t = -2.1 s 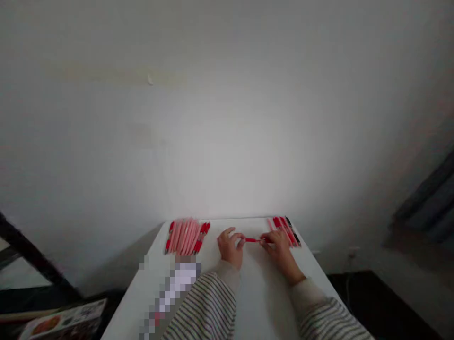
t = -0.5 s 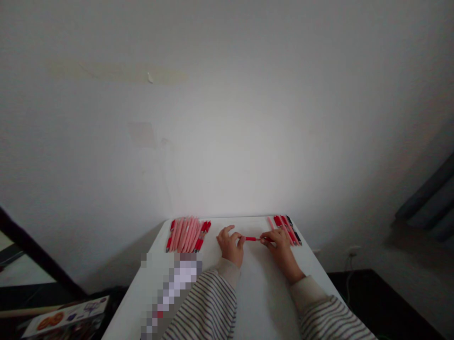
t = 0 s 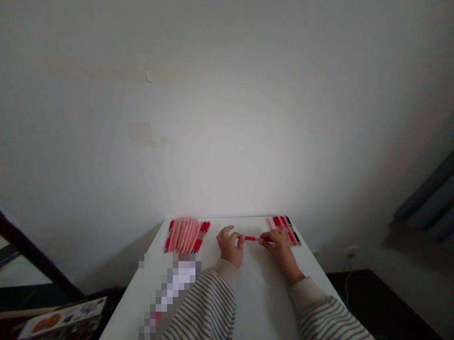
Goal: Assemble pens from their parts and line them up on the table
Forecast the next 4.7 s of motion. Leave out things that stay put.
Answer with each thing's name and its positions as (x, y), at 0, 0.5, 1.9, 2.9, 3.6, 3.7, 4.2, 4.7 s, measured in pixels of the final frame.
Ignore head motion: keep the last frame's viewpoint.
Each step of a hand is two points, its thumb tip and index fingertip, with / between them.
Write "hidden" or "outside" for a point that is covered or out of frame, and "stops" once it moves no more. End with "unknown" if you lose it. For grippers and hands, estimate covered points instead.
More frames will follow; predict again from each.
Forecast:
red retractable pen: (257, 239) (258, 239) (255, 236) (254, 237) (253, 236) (253, 236) (262, 236) (276, 240)
left hand: (241, 236)/(243, 238) (243, 236)/(243, 238) (238, 234)/(239, 235) (238, 235)/(239, 239) (236, 233)/(238, 235) (236, 232)/(237, 234) (246, 240)/(246, 239) (257, 260)/(250, 240)
right hand: (260, 239)/(261, 239) (261, 239)/(260, 237) (262, 237)/(262, 235) (262, 237)/(261, 235) (261, 238)/(260, 236) (260, 239)/(261, 235) (276, 229)/(272, 230) (297, 228)/(283, 237)

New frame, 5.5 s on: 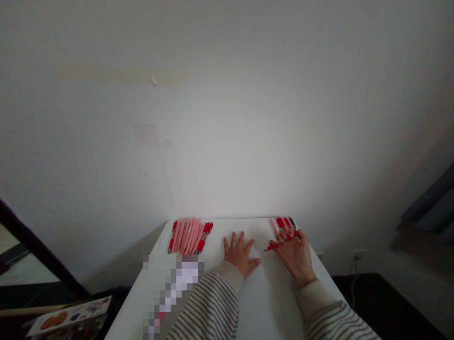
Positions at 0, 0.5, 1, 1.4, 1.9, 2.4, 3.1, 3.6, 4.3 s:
red retractable pen: (281, 243) (281, 243) (281, 243) (283, 242) (282, 237) (267, 239) (260, 240) (256, 242) (254, 241)
right hand: (298, 229)/(289, 240) (297, 227)/(292, 237) (297, 228)/(291, 237) (301, 226)/(291, 235) (285, 229)/(285, 220) (263, 242)/(260, 235) (263, 244)/(261, 239) (261, 246)/(259, 241) (282, 240)/(280, 238)

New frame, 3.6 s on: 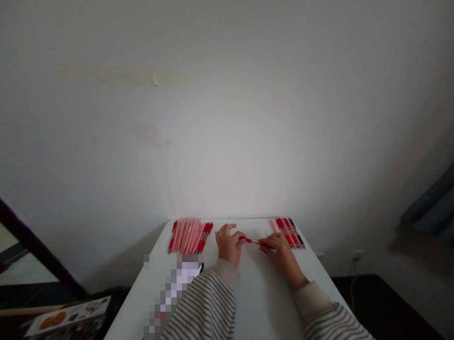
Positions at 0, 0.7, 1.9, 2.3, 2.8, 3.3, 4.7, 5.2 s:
red retractable pen: (254, 242) (253, 242) (254, 242) (254, 243) (258, 242) (273, 234) (282, 230) (282, 230)
left hand: (243, 240)/(245, 238) (239, 238)/(242, 237) (240, 239)/(243, 238) (242, 239)/(245, 239) (245, 235)/(248, 232) (262, 226)/(264, 221) (276, 223)/(275, 218) (275, 221)/(275, 219)
right hand: (259, 247)/(258, 241) (280, 241)/(278, 239) (285, 240)/(283, 233) (271, 247)/(267, 242) (272, 248)/(268, 246) (285, 244)/(281, 242) (287, 242)/(285, 242) (287, 242)/(285, 242)

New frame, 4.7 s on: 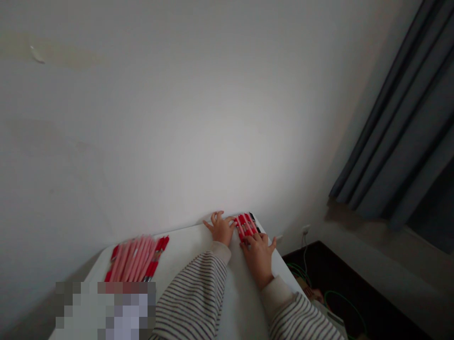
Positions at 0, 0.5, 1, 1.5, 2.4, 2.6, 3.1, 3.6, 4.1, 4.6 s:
red retractable pen: (240, 230) (240, 230) (228, 233) stops
red retractable pen: (157, 258) (157, 258) (157, 258) (157, 258) (158, 259) (159, 260) (168, 263) (190, 253) (212, 246) (214, 246)
small silver pen tip cone: hidden hidden hidden hidden hidden hidden hidden (172, 267) (195, 250) (196, 251)
left hand: (235, 224)/(234, 219) (234, 222)/(234, 220) (227, 228)/(227, 223) (198, 242)/(197, 237) (136, 285)/(142, 278) (140, 286)/(143, 279) (148, 283)/(148, 279) (174, 268)/(174, 264) (195, 253)/(197, 250) (196, 253)/(198, 250)
right hand: (245, 242)/(243, 242) (245, 241)/(243, 242) (240, 241)/(237, 239) (214, 245)/(209, 242) (157, 258)/(150, 258) (159, 258)/(153, 259) (169, 257)/(165, 260) (195, 247)/(190, 250) (218, 245)/(214, 243) (219, 245)/(217, 244)

